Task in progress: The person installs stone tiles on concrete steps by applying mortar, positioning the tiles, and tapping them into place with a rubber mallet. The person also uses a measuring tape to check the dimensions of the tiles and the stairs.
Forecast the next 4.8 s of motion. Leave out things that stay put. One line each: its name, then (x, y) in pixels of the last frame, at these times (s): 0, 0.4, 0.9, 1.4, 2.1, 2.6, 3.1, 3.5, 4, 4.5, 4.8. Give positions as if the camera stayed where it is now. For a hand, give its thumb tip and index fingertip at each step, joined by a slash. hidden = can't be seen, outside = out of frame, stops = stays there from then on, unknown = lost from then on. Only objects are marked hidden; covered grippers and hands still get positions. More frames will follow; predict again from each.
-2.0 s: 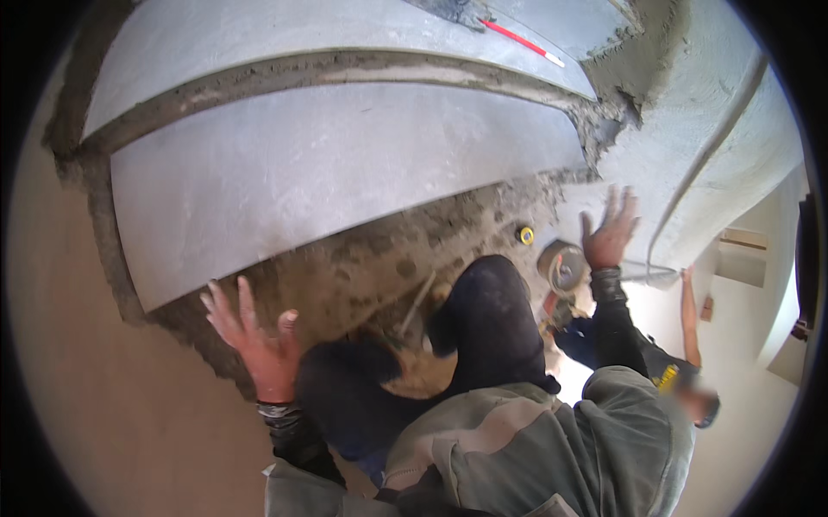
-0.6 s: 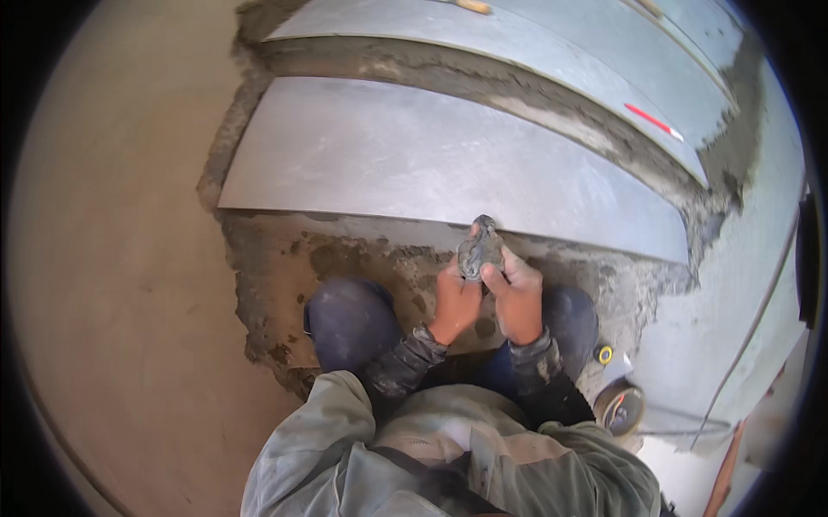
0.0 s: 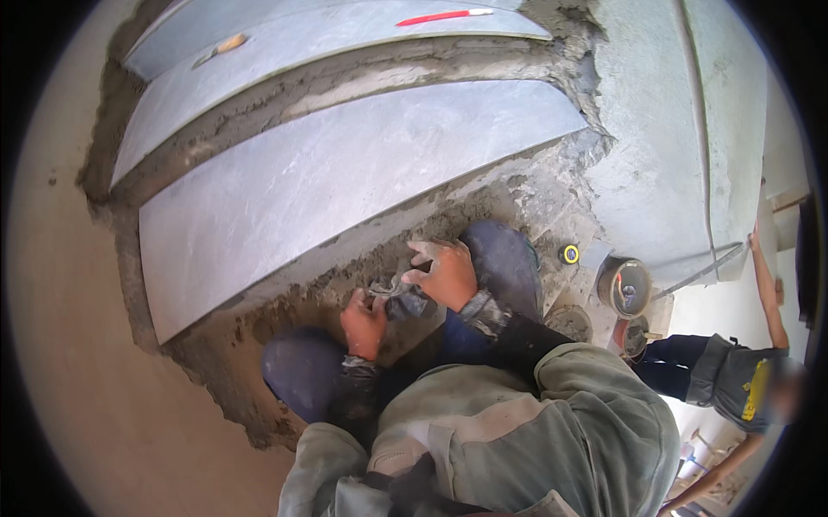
dirty grey rag: (402, 300) (397, 284) stops
rubber mallet with wooden handle: hidden hidden outside outside (405, 27) (405, 27) (383, 82) (163, 63) (161, 86) (143, 126) (148, 129)
left hand: (382, 296)/(375, 288) (343, 301)/(315, 252) (348, 229)/(303, 164) (339, 162)/(300, 131) (341, 161)/(302, 130) (339, 161)/(299, 130) (337, 227)/(308, 166) (254, 273)/(234, 232) (255, 268)/(240, 228) stops
right hand: (407, 273)/(410, 249) outside outside outside (374, 27)/(360, 25) (378, 48)/(369, 26) (334, 92)/(334, 81) (164, 110)/(186, 98) (187, 153)/(209, 117) (190, 171)/(185, 125) (197, 156)/(188, 119)

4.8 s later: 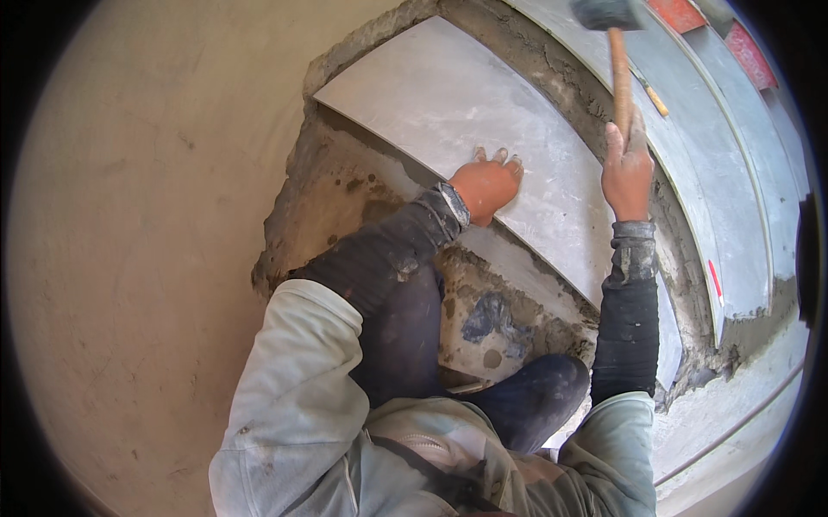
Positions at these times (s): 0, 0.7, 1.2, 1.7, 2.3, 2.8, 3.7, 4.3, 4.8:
rubber mallet with wooden handle: (618, 62) (570, 122) (561, 119) (594, 111) (640, 168) (617, 170) (594, 364) (614, 387) (616, 387)
left hand: (481, 200)/(514, 168) (483, 201)/(517, 169) (480, 198)/(515, 169) (476, 196)/(513, 166) (476, 189)/(515, 163) (474, 184)/(513, 162) (514, 250)/(574, 224) (560, 270)/(610, 250) (561, 269)/(611, 250)
right hand: (609, 130)/(632, 108) (594, 177)/(605, 151) (585, 167)/(594, 140) (599, 188)/(610, 163) (625, 254)/(643, 226) (608, 240)/(612, 227) (577, 392)/(589, 381) (596, 385)/(594, 385) (593, 379)/(593, 381)

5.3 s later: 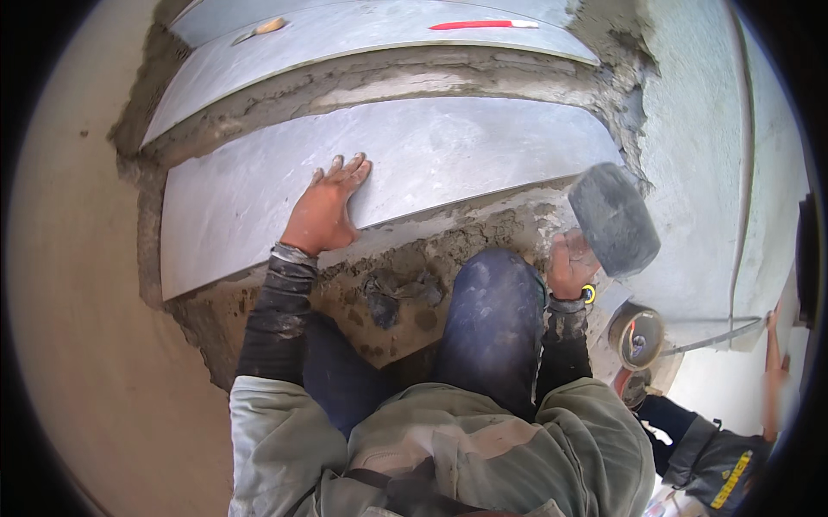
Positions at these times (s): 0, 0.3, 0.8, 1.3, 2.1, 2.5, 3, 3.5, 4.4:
rubber mallet with wooden handle: (605, 227) (592, 163) (316, 108) (248, 109) (170, 137) (198, 166) (203, 163) (274, 122) (575, 236)
left hand: (355, 224)/(366, 163) (340, 243)/(316, 204) (311, 230)/(307, 179) (328, 232)/(319, 188) (340, 221)/(331, 187) (338, 230)/(333, 195) (335, 226)/(322, 185) (332, 216)/(307, 164) (286, 155)/(279, 139)
right hand: (557, 241)/(559, 239) (540, 225)/(546, 202) (338, 130)/(350, 102) (270, 140)/(273, 113) (187, 159)/(188, 139) (189, 170)/(191, 147) (211, 178)/(211, 156) (295, 174)/(306, 135) (567, 296)/(577, 273)

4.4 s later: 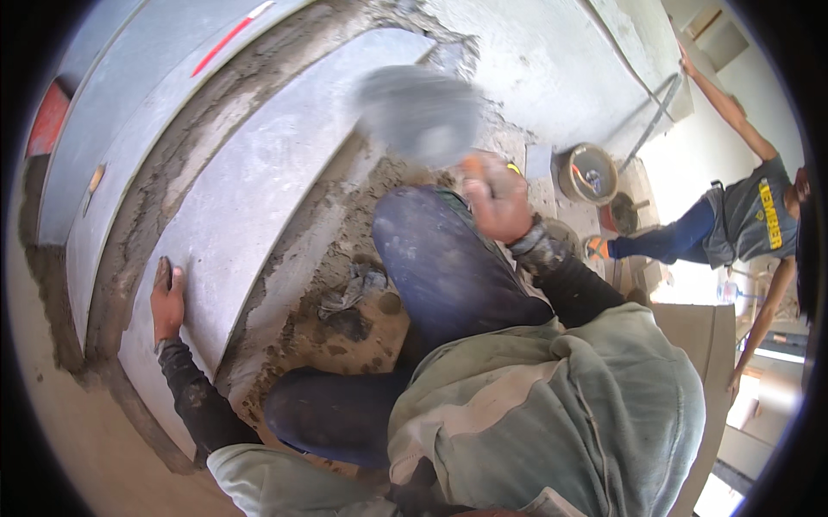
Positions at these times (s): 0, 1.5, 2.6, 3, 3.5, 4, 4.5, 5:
rubber mallet with wooden handle: (437, 129) (492, 216) stops
yellow and black tape measure: hidden (525, 167) (536, 90) (590, 34) (569, 42) (312, 30) (315, 34) (314, 37)
left hand: (179, 265)/(169, 258) (334, 388)/(321, 361) (225, 160)/(221, 158) (278, 103)/(269, 106) (283, 113)/(271, 114) (312, 73)/(300, 92) (326, 66)/(310, 77) (324, 65)/(313, 79)
right hand: (469, 180)/(464, 156) (534, 166)/(525, 159) (541, 113)/(534, 67) (589, 55)/(590, 23) (558, 50)/(561, 16) outside outside (397, 8)/outside

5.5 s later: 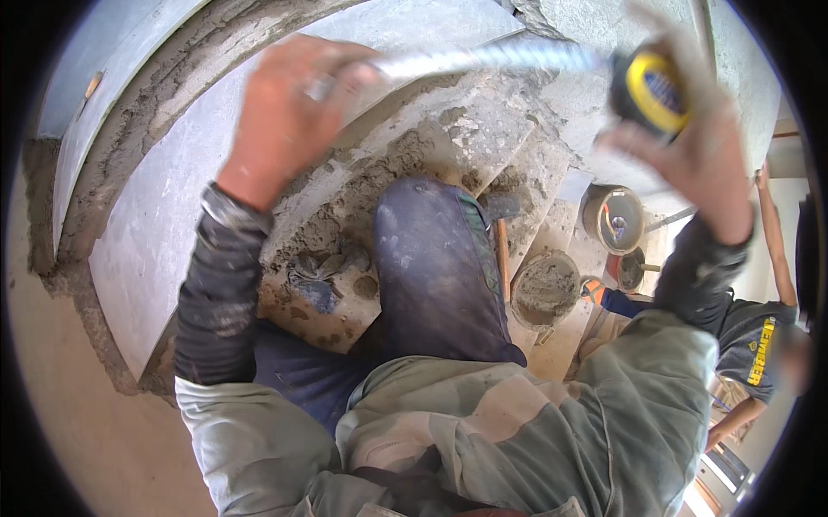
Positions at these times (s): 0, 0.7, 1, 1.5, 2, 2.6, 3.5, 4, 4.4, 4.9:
rubber mallet with wooden handle: (501, 235) (501, 235) (503, 218) (721, 116) hidden hidden outside (152, 143) (148, 153) (124, 58)
yellow and black tape measure: (649, 90) (317, 297) (303, 304) (286, 313) stops
left hand: (372, 81)/(371, 60) (332, 305)/(324, 279) (298, 322)/(294, 304) (263, 106)/(259, 77) (282, 86)/(276, 58) (279, 79)/(269, 55) (241, 99)/(229, 79) (230, 106)/(220, 86) (226, 112)/(216, 90) (229, 114)/(220, 93)
right hand: (602, 142)/(618, 23) (502, 224)/(512, 223) (491, 245)/(504, 247) (605, 207)/(584, 155) (477, 105)/(468, 114) (429, 151)/(424, 145) (416, 130)/(433, 129) (349, 136)/(374, 135) (347, 137)/(369, 136) (354, 139)/(373, 130)

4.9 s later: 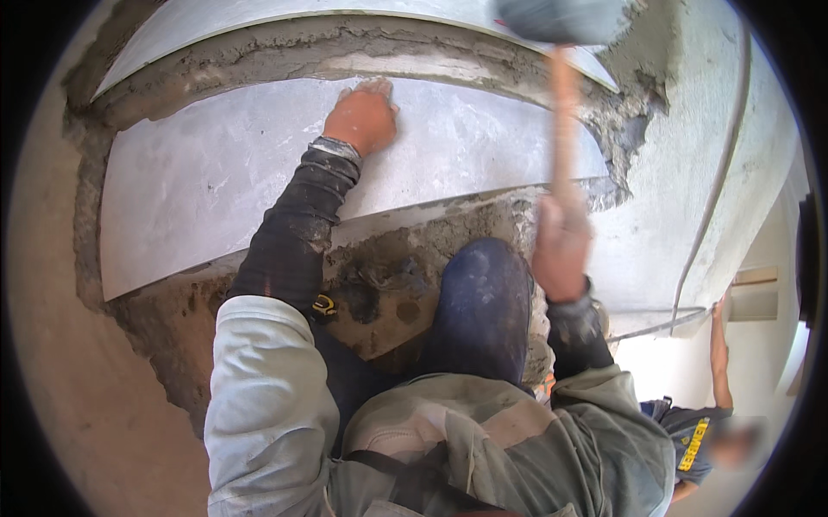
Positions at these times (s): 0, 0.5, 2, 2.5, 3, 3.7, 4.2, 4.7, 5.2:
rubber mallet with wooden handle: (563, 71) (707, 137) (732, 121) (778, 173) outside (233, 55) (209, 72) (170, 18) outside
left hand: (391, 106)/(385, 81) (389, 102)/(382, 76) (377, 117)/(355, 85) (283, 123)/(264, 102) (219, 132)/(198, 113) (181, 127)/(172, 114) (166, 129)/(159, 116) (153, 130)/(150, 117) (155, 129)/(153, 115)
right hand: (543, 202)/(544, 201) (599, 214)/(594, 203) (612, 168)/(593, 166) (668, 154)/(623, 149) (371, 84)/(396, 86) (304, 119)/(319, 118) (266, 136)/(285, 125) (216, 98)/(244, 93) (206, 94)/(220, 82)

